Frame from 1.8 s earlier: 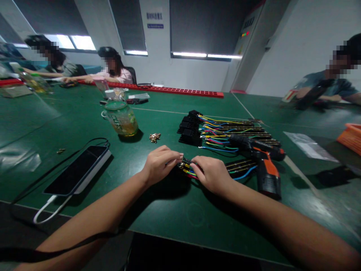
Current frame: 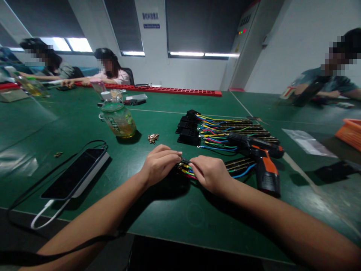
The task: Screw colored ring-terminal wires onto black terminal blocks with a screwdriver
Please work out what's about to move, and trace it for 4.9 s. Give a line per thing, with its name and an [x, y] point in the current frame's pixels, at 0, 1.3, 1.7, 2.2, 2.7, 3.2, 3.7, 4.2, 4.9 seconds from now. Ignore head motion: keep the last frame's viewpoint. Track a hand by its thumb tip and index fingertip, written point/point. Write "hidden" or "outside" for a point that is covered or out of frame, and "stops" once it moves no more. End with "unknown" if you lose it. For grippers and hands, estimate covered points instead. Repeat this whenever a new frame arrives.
left hand: [178, 159]/[180, 161] [178, 160]/[180, 157] [177, 160]/[180, 158] [177, 168]/[181, 157] [175, 175]/[179, 161] [174, 173]/[179, 162] [174, 174]/[177, 164] [173, 172]/[176, 168] [173, 172]/[177, 170]
right hand: [190, 165]/[191, 167] [191, 167]/[191, 168] [190, 169]/[189, 167] [191, 168]/[189, 166] [192, 169]/[189, 169] [192, 171]/[192, 172] [192, 173]/[192, 174] stops

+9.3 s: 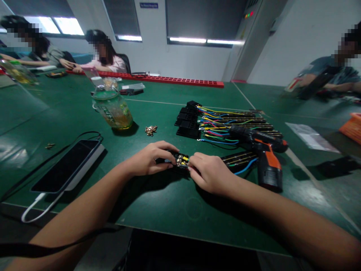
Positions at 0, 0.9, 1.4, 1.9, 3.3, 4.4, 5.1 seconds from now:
right hand: [190, 168]/[190, 169] [191, 169]/[191, 170] [193, 170]/[193, 171] [192, 170]/[192, 172] [193, 169]/[195, 168] [259, 162]/[252, 162] [262, 153]/[264, 157]

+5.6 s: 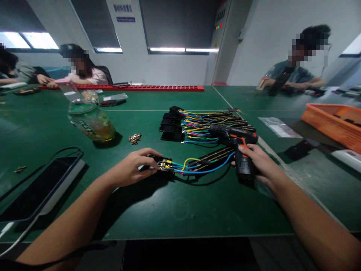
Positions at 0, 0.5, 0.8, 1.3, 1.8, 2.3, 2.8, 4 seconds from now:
black and orange cordless screwdriver: [239, 142] [239, 141] [239, 141] [240, 141] [243, 140] [246, 135] [259, 135] [247, 131]
right hand: [236, 146]/[241, 146] [237, 145]/[243, 145] [237, 143]/[242, 145] [239, 143]/[245, 146] [244, 144]/[243, 148] [248, 144]/[241, 146] [269, 144]/[251, 143] [270, 117]/[230, 130]

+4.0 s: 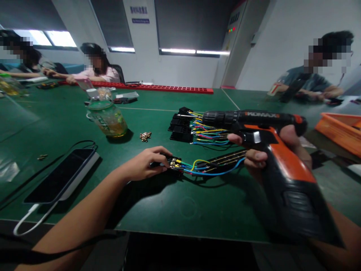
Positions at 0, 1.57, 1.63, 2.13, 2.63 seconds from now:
black and orange cordless screwdriver: [265, 137] [244, 139] [241, 139] [237, 140] [231, 136]
right hand: [291, 125]/[245, 134] [259, 128]/[237, 134] [257, 132]/[230, 153] [251, 133]/[224, 161] [238, 132]/[219, 159]

